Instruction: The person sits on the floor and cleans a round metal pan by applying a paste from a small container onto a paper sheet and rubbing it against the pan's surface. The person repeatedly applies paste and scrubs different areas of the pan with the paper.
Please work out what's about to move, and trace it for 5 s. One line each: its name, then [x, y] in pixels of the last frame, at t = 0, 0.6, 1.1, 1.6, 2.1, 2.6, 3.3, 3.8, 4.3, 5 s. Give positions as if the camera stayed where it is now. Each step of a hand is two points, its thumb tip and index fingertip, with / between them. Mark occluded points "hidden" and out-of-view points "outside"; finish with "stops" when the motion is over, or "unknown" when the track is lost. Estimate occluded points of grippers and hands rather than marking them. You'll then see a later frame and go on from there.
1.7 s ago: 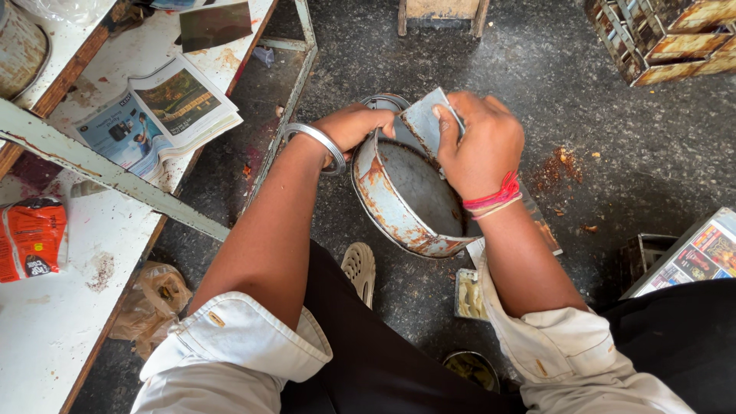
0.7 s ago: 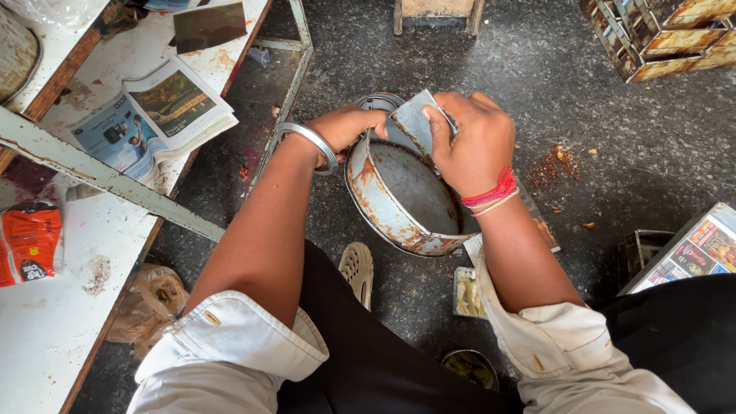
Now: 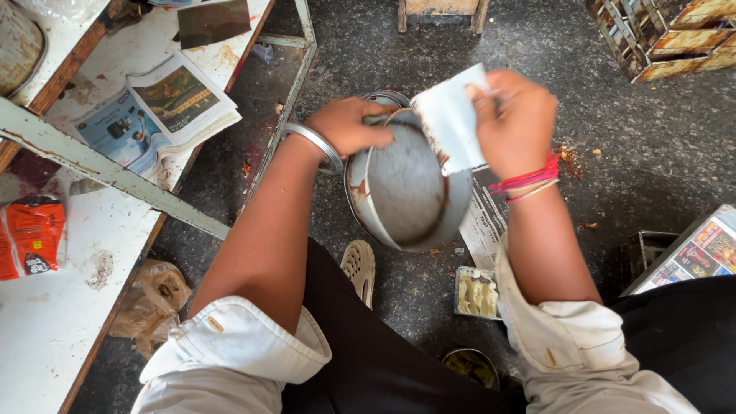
large round rusty metal pan: [409, 182] [398, 132] [388, 139] [386, 143] [383, 161] [380, 177] [390, 159] [377, 161] stops
pale square scraper sheet: [453, 120] [478, 113] [472, 116] [457, 116] [454, 124] [456, 128] [474, 115] [457, 121] [451, 123] [434, 135]
left hand: [387, 141]/[390, 120] [389, 106]/[373, 82] [363, 101]/[385, 77] [374, 107]/[389, 83] [396, 122]/[406, 103] [389, 134]/[408, 113] [398, 116]/[404, 93] [395, 119]/[394, 99] [387, 116]/[388, 97] [386, 110]/[387, 94]
right hand: [471, 90]/[474, 88] [510, 86]/[503, 86] [486, 85]/[491, 82] [453, 105]/[463, 90] [444, 119]/[454, 100] [439, 132]/[447, 108] [453, 116]/[462, 88] [440, 120]/[452, 93] [431, 128]/[442, 99] [412, 140]/[421, 116]

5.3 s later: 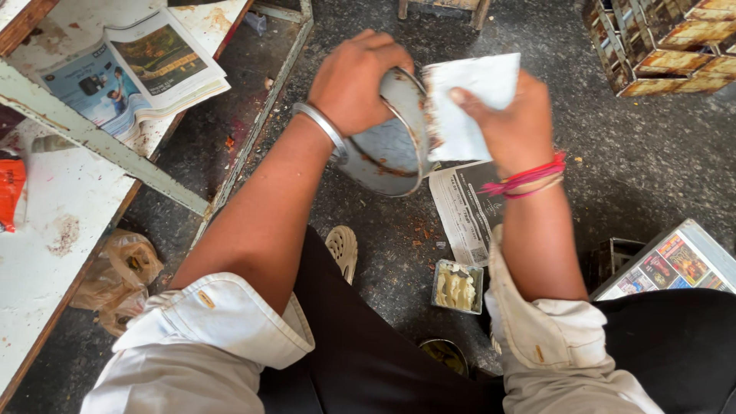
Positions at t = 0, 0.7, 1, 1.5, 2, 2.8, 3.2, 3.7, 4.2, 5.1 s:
large round rusty metal pan: [382, 133] [382, 147] [384, 149] [391, 175] [396, 181] [414, 194] [415, 197] [408, 170] [407, 142] [392, 93]
pale square scraper sheet: [471, 107] [466, 117] [455, 124] [460, 137] [473, 145] [483, 139] [488, 148] [490, 140] [492, 151] [510, 130]
left hand: [396, 93]/[400, 73] [402, 111]/[415, 87] [410, 122]/[432, 83] [448, 148]/[476, 48] [446, 147]/[485, 36] [465, 161]/[492, 40] [466, 170]/[496, 45] [427, 142]/[459, 10] [419, 118]/outside [376, 63]/[371, 7]
right hand: [447, 99]/[457, 79] [449, 115]/[461, 94] [440, 122]/[465, 90] [437, 141]/[445, 100] [453, 156]/[462, 109] [464, 152]/[484, 102] [471, 159]/[481, 125] [473, 149]/[484, 121] [480, 157]/[486, 134] [512, 112]/[527, 97]

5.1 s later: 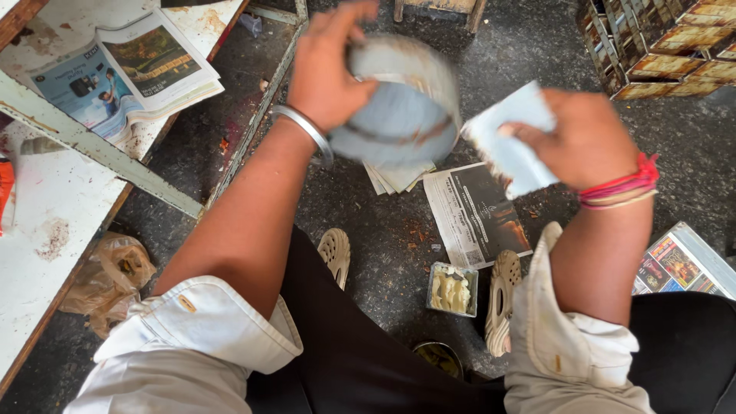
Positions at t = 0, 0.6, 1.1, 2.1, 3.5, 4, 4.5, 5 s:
large round rusty metal pan: [394, 101] [425, 34] [447, 47] [499, 78] [422, 150] [395, 159] [408, 159] [389, 175]
pale square scraper sheet: [513, 138] [605, 64] [530, 98] [490, 111] [385, 172] hidden hidden hidden
left hand: [379, 71]/[375, 16] [346, 51]/outside unknown
right hand: [514, 120]/[530, 105] [599, 50]/[621, 35] [555, 65]/[563, 62] [506, 117]/[498, 107] [391, 166]/[390, 144] [377, 179]/[368, 162] [368, 168]/[366, 146] [375, 208]/[346, 201]

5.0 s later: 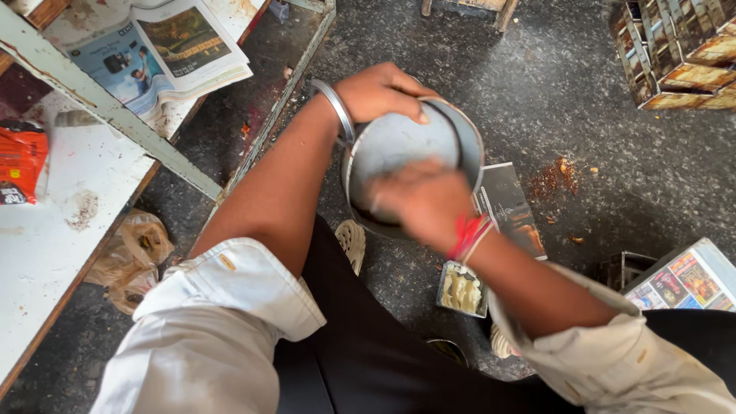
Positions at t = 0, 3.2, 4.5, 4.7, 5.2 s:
large round rusty metal pan: [413, 167] [448, 134] [490, 152] [483, 159] [482, 151]
left hand: [418, 120]/[436, 101] [443, 94]/[430, 82] [471, 149]/[440, 136] [459, 149]/[431, 140] [461, 147]/[434, 139]
right hand: [398, 198]/[369, 189] [503, 206]/[495, 199] [488, 192]/[495, 146] [445, 239]/[449, 190] [455, 207]/[471, 149]

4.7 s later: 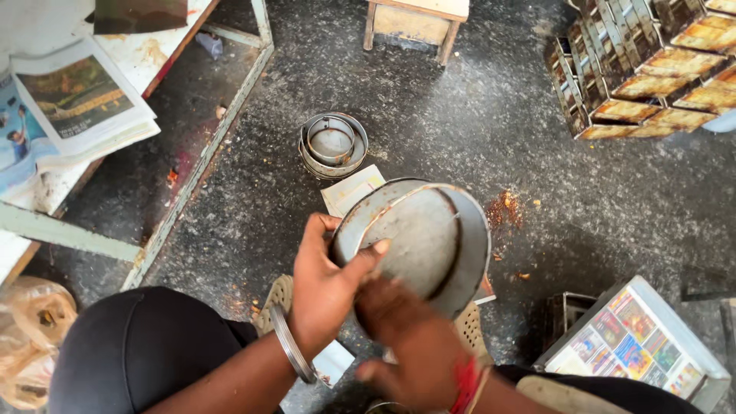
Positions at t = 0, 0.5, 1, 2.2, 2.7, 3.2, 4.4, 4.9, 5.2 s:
large round rusty metal pan: [411, 255] [408, 249] [421, 254] [457, 211] [446, 196] [486, 173] [449, 151] [419, 151] [409, 205]
left hand: [381, 245]/[351, 229] [382, 246]/[352, 230] [374, 232]/[353, 219] [402, 198]/[378, 139] [398, 178]/[375, 123] [425, 163]/[397, 111] [426, 149]/[397, 103] [392, 140]/[361, 99] [406, 168]/[378, 135]
right hand: [370, 351]/[375, 287] [380, 312]/[399, 238] [443, 260]/[415, 237] [387, 272]/[380, 223] [356, 263]/[356, 205] [380, 253]/[387, 195] [351, 254]/[366, 198] [369, 274]/[367, 223] [399, 296]/[409, 263]

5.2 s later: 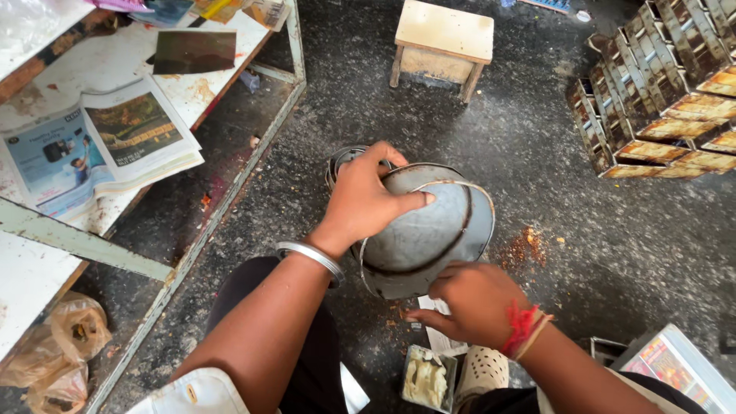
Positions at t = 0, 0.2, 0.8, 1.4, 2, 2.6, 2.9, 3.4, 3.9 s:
large round rusty metal pan: [427, 230] [440, 211] [463, 148] [479, 163] [481, 180] [446, 188] [476, 155] [438, 192] [468, 170]
left hand: [424, 196]/[399, 165] [426, 168]/[406, 138] [401, 165]/[402, 132] [437, 168]/[428, 134] [452, 186]/[444, 141] [417, 150]/[407, 122] [443, 166]/[429, 137] [428, 180]/[412, 150] [440, 162]/[426, 143]
right hand: [414, 318]/[425, 287] [415, 301]/[400, 266] [420, 237]/[415, 209] [447, 250]/[441, 209] [440, 267]/[446, 234] [435, 266]/[420, 248] [421, 232]/[418, 218] [458, 242]/[460, 205] [397, 259]/[400, 213]

